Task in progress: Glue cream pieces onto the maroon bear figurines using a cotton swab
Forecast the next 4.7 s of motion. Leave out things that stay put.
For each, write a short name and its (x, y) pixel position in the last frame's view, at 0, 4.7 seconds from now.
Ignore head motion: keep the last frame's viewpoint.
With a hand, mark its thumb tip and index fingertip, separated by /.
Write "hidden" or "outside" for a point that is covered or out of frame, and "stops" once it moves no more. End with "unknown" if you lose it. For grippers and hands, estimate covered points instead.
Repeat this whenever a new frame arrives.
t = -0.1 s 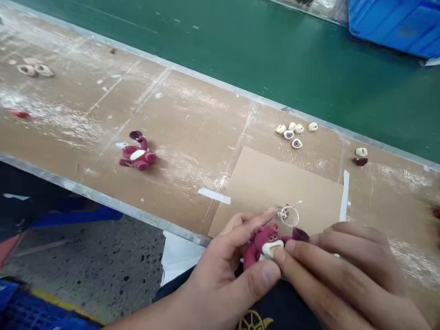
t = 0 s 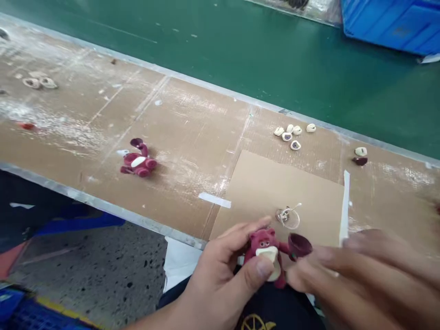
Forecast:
maroon bear figurine: (138, 161) (251, 271)
left hand: (275, 260)/(278, 222) (237, 235)/(254, 249)
right hand: (298, 278)/(296, 258) (304, 223)/(296, 219)

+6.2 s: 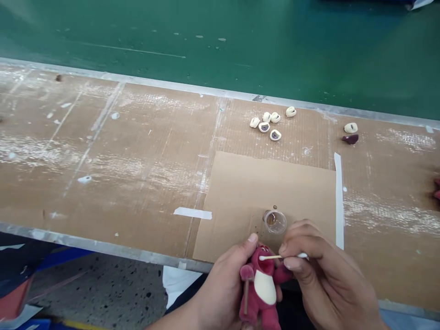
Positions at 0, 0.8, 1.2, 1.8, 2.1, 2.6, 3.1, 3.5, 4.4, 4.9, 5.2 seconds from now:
maroon bear figurine: (263, 286) (263, 303) (257, 300) (228, 275) (256, 286) (260, 300) (260, 301) (259, 298) (252, 271) (257, 269) (259, 273)
cotton swab: (283, 257) (288, 275) (305, 256) (287, 223) (327, 277) (281, 290) (286, 295) (289, 287) (284, 221) (313, 246) (275, 252)
left hand: (259, 233)/(272, 274) (259, 245)/(269, 277) (246, 239)/(261, 267) (205, 231)/(234, 234) (232, 240)/(261, 250) (233, 252)/(266, 258) (234, 279)/(262, 258) (245, 287)/(261, 254) (233, 240)/(251, 244) (236, 234)/(256, 244) (239, 237)/(256, 245)
right hand: (289, 255)/(283, 262) (295, 274)/(288, 281) (309, 255)/(301, 259) (294, 222)/(288, 223) (326, 262)/(328, 272) (286, 285)/(281, 299) (291, 292)/(286, 300) (289, 285)/(287, 298) (288, 220)/(283, 221) (308, 241)/(309, 244) (275, 247)/(272, 256)

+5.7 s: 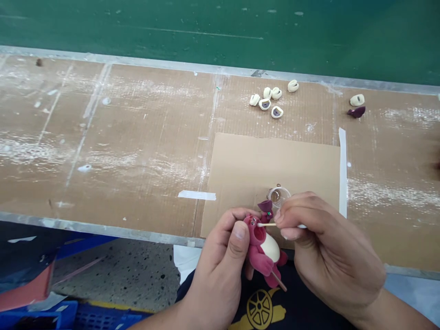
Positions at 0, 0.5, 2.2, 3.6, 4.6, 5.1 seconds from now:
maroon bear figurine: (264, 246) (263, 245) (245, 260) hidden (208, 179) (246, 142)
cotton swab: (281, 225) (283, 234) (295, 192) hidden hidden hidden
cream muzzle piece: (277, 112) (277, 112) (277, 112) hidden (260, 112) (268, 119)
left hand: (245, 215)/(260, 222) (247, 223)/(262, 219) (240, 210)/(263, 238) unknown
right hand: (283, 220)/(279, 235) (291, 230)/(286, 249) (299, 191)/(297, 192) unknown

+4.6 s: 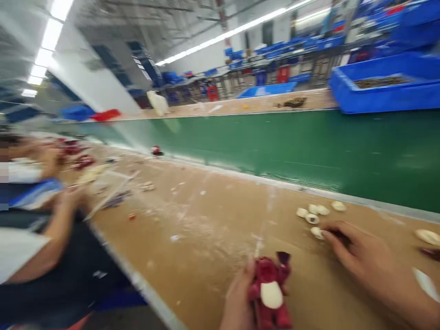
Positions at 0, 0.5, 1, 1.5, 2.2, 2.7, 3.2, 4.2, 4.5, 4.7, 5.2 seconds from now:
maroon bear figurine: (270, 291) (308, 269) (303, 266) (286, 252) (294, 261) (296, 268) (296, 270) (295, 268) (336, 305) outside hidden
cream muzzle piece: (318, 233) (329, 251) (325, 245) (342, 242) (360, 238) (290, 246) (291, 248) (287, 248) (327, 297) outside hidden
left hand: (258, 251)/(279, 269) (297, 229)/(312, 257) (288, 229)/(306, 250) (277, 221)/(285, 236) (283, 229)/(295, 244) (278, 233)/(305, 254) (280, 232)/(308, 252) (285, 236)/(307, 237) (323, 305)/(326, 274) outside/(352, 311) unknown
right hand: (320, 227)/(323, 233) (329, 253)/(330, 242) (344, 254)/(331, 247) (369, 240)/(384, 257) (370, 238)/(364, 244) (310, 246)/(297, 248) (310, 262)/(295, 254) (309, 262)/(292, 255) unknown

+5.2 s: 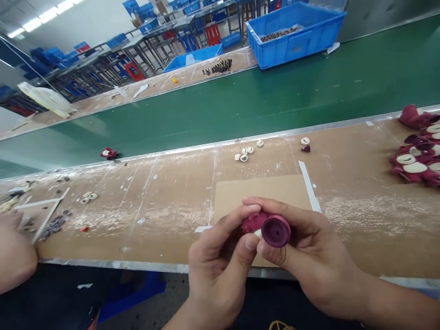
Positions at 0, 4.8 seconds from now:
right hand: (250, 240)/(248, 203) (244, 214)/(247, 204)

